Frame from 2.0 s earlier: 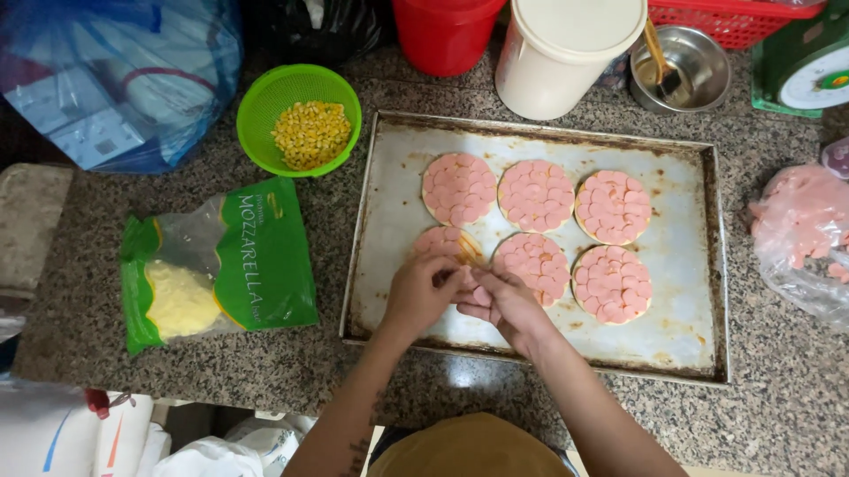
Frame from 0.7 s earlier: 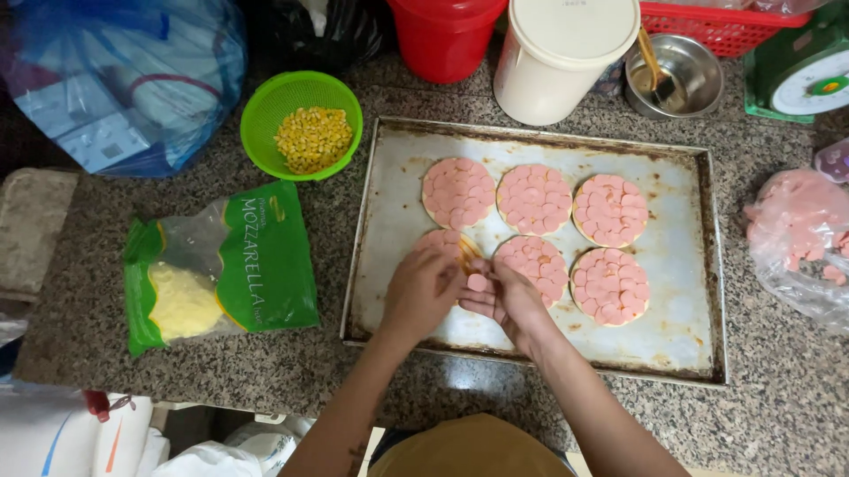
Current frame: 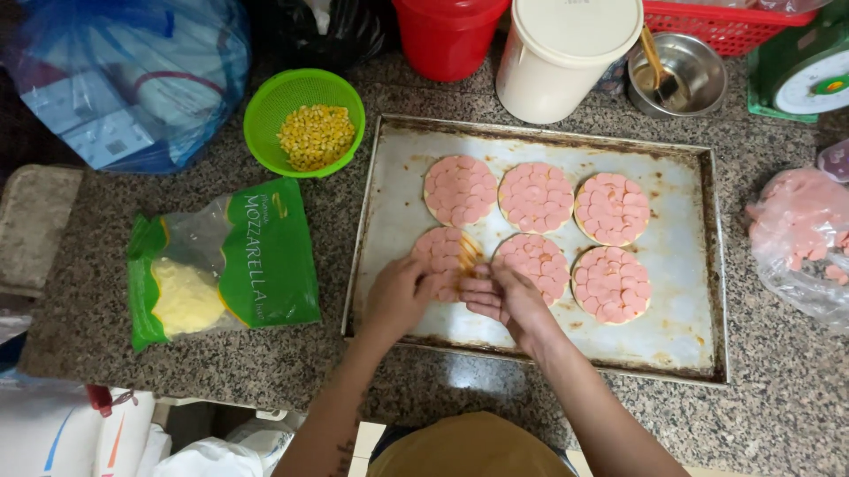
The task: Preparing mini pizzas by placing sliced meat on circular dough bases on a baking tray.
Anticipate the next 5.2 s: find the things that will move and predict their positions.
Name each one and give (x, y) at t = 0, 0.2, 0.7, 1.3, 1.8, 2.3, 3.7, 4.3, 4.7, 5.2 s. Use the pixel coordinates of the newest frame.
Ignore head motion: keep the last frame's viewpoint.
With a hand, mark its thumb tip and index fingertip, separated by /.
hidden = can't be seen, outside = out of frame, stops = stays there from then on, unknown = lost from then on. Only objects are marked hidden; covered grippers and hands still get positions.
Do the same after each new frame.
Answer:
small stack of pink meat slices: hidden hidden hidden hidden hidden hidden outside (644, 285) (507, 285) (487, 285)
left hand: (434, 279)/(429, 278) (433, 278)/(425, 283) (429, 270)/(418, 279) (515, 289)/(509, 279) (657, 285)/(650, 271) (700, 290)/(696, 277) (695, 310)/(692, 295) (647, 296)/(636, 283) (504, 290)/(497, 284) (404, 272)/(399, 274)
right hand: (496, 260)/(476, 267) (497, 258)/(479, 268) (505, 263)/(487, 269) (678, 290)/(657, 283) outside (823, 265)/(825, 282) (842, 263)/(831, 259) (629, 295)/(622, 271) (519, 287)/(508, 278) (489, 285)/(479, 271)

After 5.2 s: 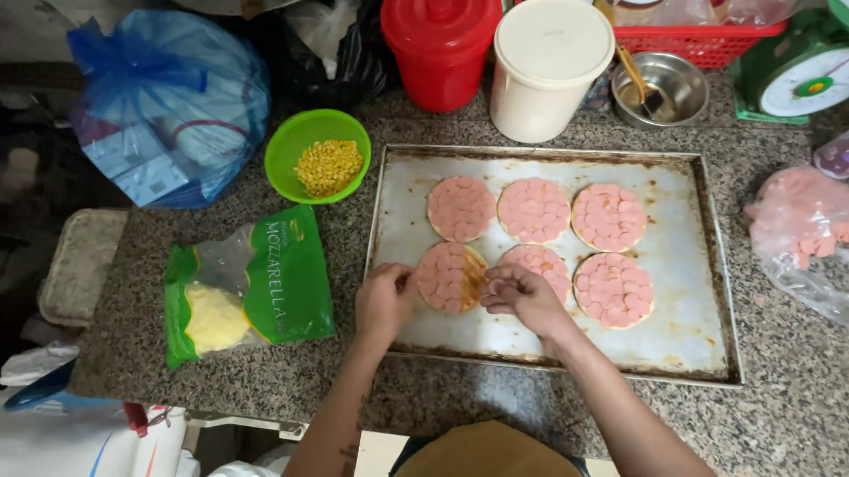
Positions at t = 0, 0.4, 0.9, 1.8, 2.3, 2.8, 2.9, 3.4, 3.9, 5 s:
small stack of pink meat slices: (495, 285) (491, 290) (486, 287) (463, 282) (456, 281) hidden hidden hidden hidden hidden
left hand: (417, 276)/(413, 279) (433, 270)/(432, 270) (434, 262)/(430, 264) (454, 288)/(448, 286) (439, 275)/(438, 273) (430, 274)/(426, 275) (429, 275)/(424, 278) (411, 268)/(407, 279) (520, 273)/(516, 274) (611, 278)/(609, 268)
right hand: (497, 284)/(487, 272) (494, 288)/(489, 284) (488, 289)/(487, 282) (464, 289)/(461, 281) (467, 280)/(463, 276) (476, 278)/(475, 286) (478, 277)/(476, 286) (491, 275)/(489, 285) (662, 275)/(652, 295) (785, 234)/(785, 240)

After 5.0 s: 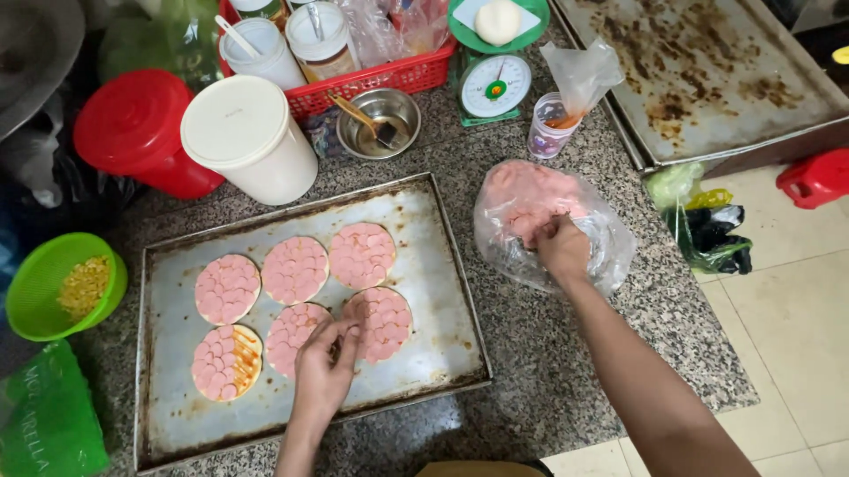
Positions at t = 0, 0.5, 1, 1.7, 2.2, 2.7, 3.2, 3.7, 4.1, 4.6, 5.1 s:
small stack of pink meat slices: (541, 233) (545, 237) (418, 319) (288, 352) (268, 367) (289, 363) (266, 363) (254, 361) (284, 350) (278, 350) (271, 354)
left hand: (354, 339)/(356, 327) (365, 340)/(369, 327) (397, 342)/(394, 323) (269, 376)/(267, 368) (182, 369)/(191, 368) (220, 352)/(225, 347) (219, 356)/(220, 353) (240, 362)/(238, 365) (229, 342)/(232, 340) (241, 338)/(237, 341) (253, 350)/(250, 350)
right hand: (544, 229)/(548, 233) (559, 225)/(549, 225) (427, 296)/(418, 296) (291, 348)/(297, 340) (269, 359)/(273, 356) (292, 356)/(297, 352) (272, 345)/(275, 349) (257, 347)/(259, 350) (281, 341)/(281, 341) (275, 350)/(281, 345) (270, 346)/(278, 343)

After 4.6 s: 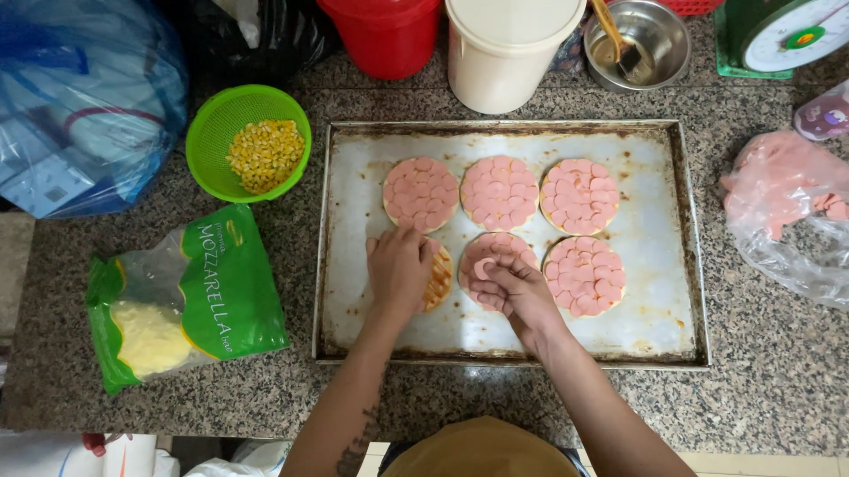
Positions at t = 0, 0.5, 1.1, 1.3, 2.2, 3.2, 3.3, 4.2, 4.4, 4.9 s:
left hand: (431, 245)/(424, 247) (461, 262)/(453, 260) (427, 255)/(422, 255) (446, 259)/(439, 261) (470, 282)/(465, 276) (444, 269)/(435, 272) (444, 268)/(434, 272) (525, 268)/(522, 250) (573, 267)/(561, 260) (606, 267)/(595, 253)
right hand: (485, 267)/(486, 263) (483, 261)/(480, 260) (490, 269)/(486, 267) (494, 271)/(489, 268) (476, 279)/(474, 273) (500, 266)/(493, 281) (500, 266)/(493, 281) (726, 262)/(709, 260) (805, 238)/(786, 239) (745, 203)/(748, 177)

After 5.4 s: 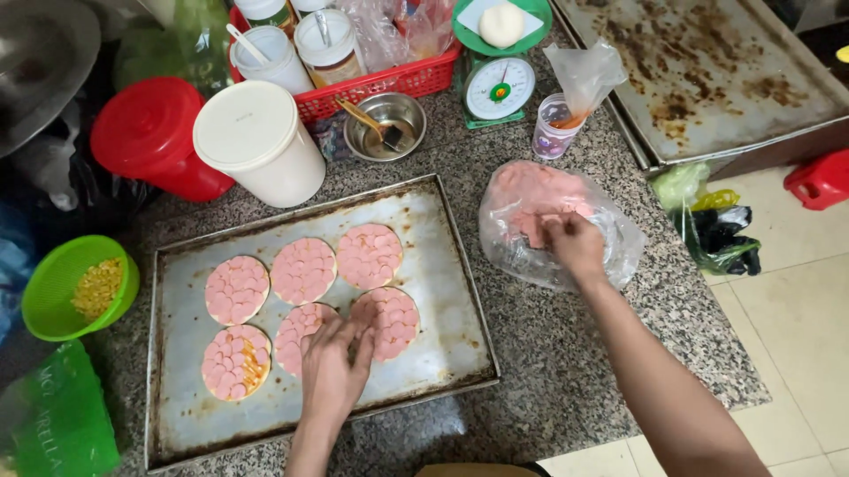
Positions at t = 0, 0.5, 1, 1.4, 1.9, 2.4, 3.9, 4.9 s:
small stack of pink meat slices: (549, 225) (457, 292) (309, 362) (269, 375) (270, 369) (255, 375) (305, 375) (282, 379)
left hand: (371, 337)/(363, 334) (393, 341)/(394, 332) (294, 365)/(299, 359) (251, 386)/(254, 376) (247, 381)/(251, 371) (232, 396)/(237, 379) (264, 380)/(259, 391) (257, 388)/(256, 380)
right hand: (549, 220)/(544, 226) (469, 285)/(450, 274) (318, 357)/(308, 339) (283, 361)/(275, 348) (289, 364)/(285, 350) (274, 368)/(268, 349) (301, 372)/(304, 361) (280, 373)/(284, 372)

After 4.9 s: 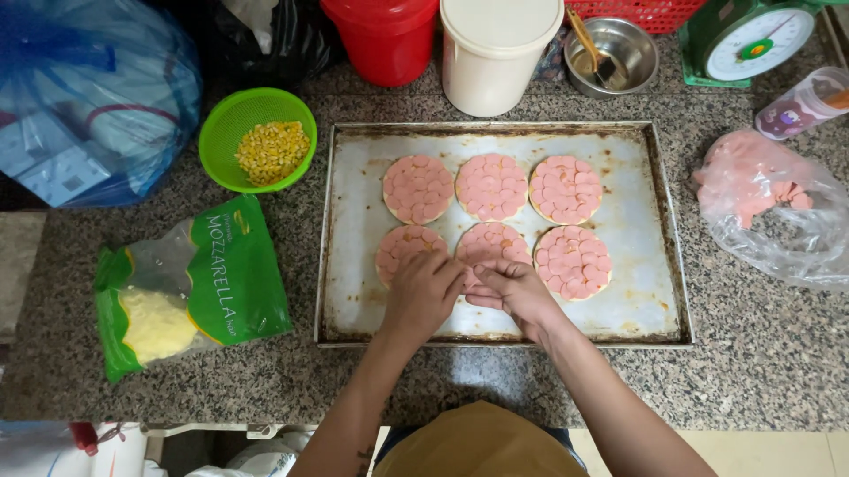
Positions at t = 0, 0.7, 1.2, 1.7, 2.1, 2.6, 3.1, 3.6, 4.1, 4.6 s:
small stack of pink meat slices: (472, 276) (476, 272) (472, 274) (466, 276) (468, 274) (471, 270) (474, 264) (475, 259) stops
left hand: (464, 277)/(462, 269) (431, 288)/(427, 290) (430, 274)/(420, 282) (460, 279)/(463, 270) (463, 280)/(454, 276) (418, 247)/(413, 250) (431, 240)/(428, 245) (426, 246)/(417, 252) (469, 265)/(463, 259) (462, 262)/(458, 264)
right hand: (476, 269)/(470, 270) (483, 276)/(478, 267) (481, 275)/(477, 271) (469, 272)/(465, 273) (468, 273)/(464, 268) (475, 267)/(469, 261) (481, 269)/(480, 261) (480, 263)/(477, 255) (480, 251)/(477, 250) (486, 249)/(481, 247)

